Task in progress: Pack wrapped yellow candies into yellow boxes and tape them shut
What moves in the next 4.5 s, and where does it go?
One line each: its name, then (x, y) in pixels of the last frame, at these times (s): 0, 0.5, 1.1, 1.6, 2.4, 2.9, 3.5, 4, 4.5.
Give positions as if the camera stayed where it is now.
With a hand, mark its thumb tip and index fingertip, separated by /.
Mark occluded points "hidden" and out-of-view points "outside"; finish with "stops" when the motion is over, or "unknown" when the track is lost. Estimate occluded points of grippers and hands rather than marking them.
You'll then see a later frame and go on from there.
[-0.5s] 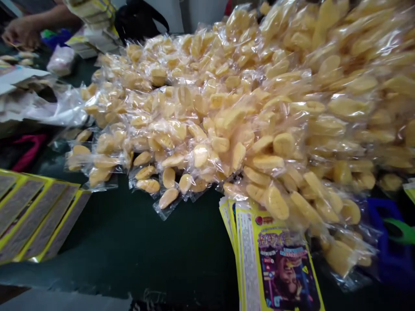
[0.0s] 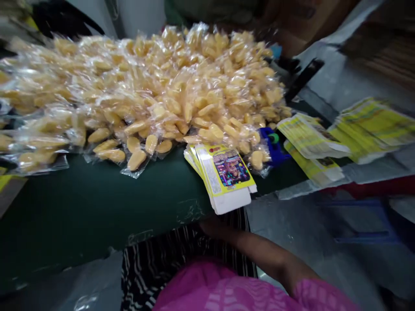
blue tape dispenser: (274, 145) (274, 145) (274, 145) (274, 145) (271, 143) (306, 127) (233, 160) (223, 148) (222, 148)
loose stack of flat yellow boxes: (224, 175) (224, 175) (224, 175) (223, 176) (220, 174) (245, 165) (262, 160) stops

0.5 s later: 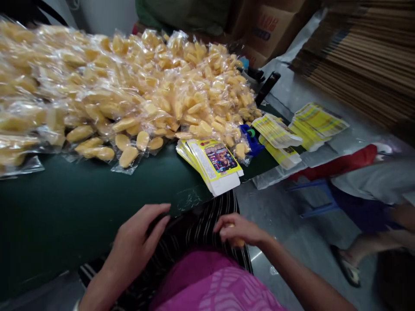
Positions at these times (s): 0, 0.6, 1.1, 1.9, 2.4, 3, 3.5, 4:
blue tape dispenser: (251, 140) (251, 140) (251, 140) (250, 137) (275, 121) (224, 149) (212, 142) (211, 142)
loose stack of flat yellow boxes: (214, 164) (214, 164) (215, 166) (211, 165) (232, 156) (245, 150) stops
left hand: (166, 220)/(169, 211) (169, 206)/(171, 199) (205, 149)/(191, 137) (202, 149)/(188, 139) (221, 148)/(209, 135) (189, 147)/(184, 144) (153, 200)/(153, 184) (154, 212)/(156, 193)
right hand: (212, 236)/(211, 234) (224, 117)/(227, 104) (218, 156)/(221, 153) (251, 145)/(256, 137) (284, 133)/(282, 131) (237, 162)/(235, 155) (213, 152)/(220, 144) (213, 152)/(226, 139)

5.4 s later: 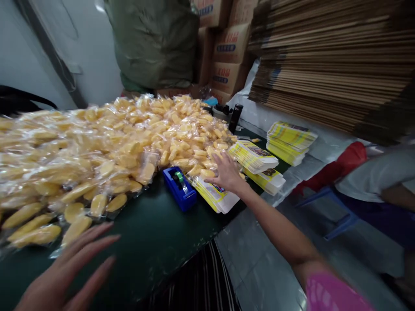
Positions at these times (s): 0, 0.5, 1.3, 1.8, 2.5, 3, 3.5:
flat yellow box with purple picture: hidden hidden hidden (213, 174) (239, 152) (191, 214) (140, 266)
pile of wrapped yellow candies: (120, 151) (116, 148) (127, 143) (115, 150) stops
left hand: (111, 262)/(124, 235) (177, 155)/(181, 146) (164, 140)/(165, 134) (176, 145)/(176, 139) (181, 171)/(181, 168) (155, 201)/(157, 181) (87, 246)/(81, 241)
right hand: (205, 179)/(212, 154) (191, 153)/(189, 142) (178, 141)/(172, 129) (213, 180)/(220, 172) (241, 139)/(241, 139) (196, 196)/(205, 201) (143, 251)/(145, 256)

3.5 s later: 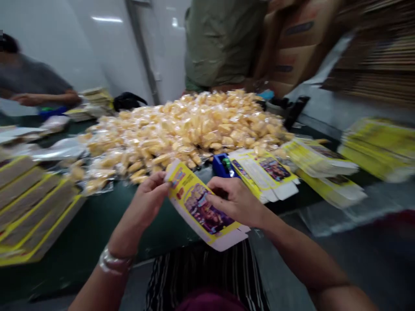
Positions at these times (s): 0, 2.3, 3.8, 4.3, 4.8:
loose stack of flat yellow boxes: (266, 175) (266, 175) (260, 172) (296, 172) (293, 180)
flat yellow box with purple picture: (204, 207) (267, 176) (276, 175) (313, 177) (311, 186)
left hand: (177, 183)/(172, 181) (261, 188)/(245, 171) (275, 189)/(251, 169) (274, 180)/(270, 163) (276, 150)/(275, 139)

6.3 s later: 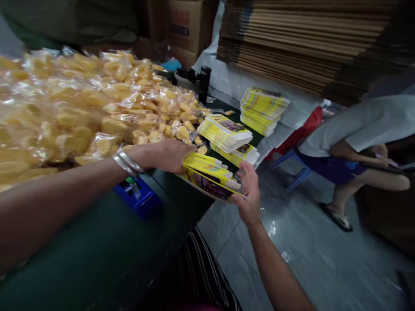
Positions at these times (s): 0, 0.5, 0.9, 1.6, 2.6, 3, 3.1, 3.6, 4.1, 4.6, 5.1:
loose stack of flat yellow boxes: (211, 175) (193, 171) (197, 187) (189, 181) (188, 189) stops
flat yellow box with cartoon face: hidden hidden (200, 174) (189, 167) (197, 156) (196, 163) (196, 164) (200, 165) (197, 173) (196, 172) (214, 196)
left hand: (184, 171)/(194, 156) (181, 172)/(192, 167) (187, 196)/(206, 182) (180, 193)/(199, 180) (150, 247)/(162, 227) (177, 246)/(183, 217) (193, 242)/(195, 210) (194, 206)/(188, 186) (197, 203)/(190, 181) (197, 198)/(193, 181) (181, 200)/(173, 175)
right hand: (232, 193)/(244, 165) (210, 189)/(229, 161) (218, 201)/(213, 184) (207, 187)/(206, 165) (206, 157)/(213, 147) (205, 157)/(212, 154) (206, 157)/(212, 155) (214, 154)/(216, 152) (207, 162)/(214, 162) (201, 177)/(204, 161) (213, 181)/(206, 176)

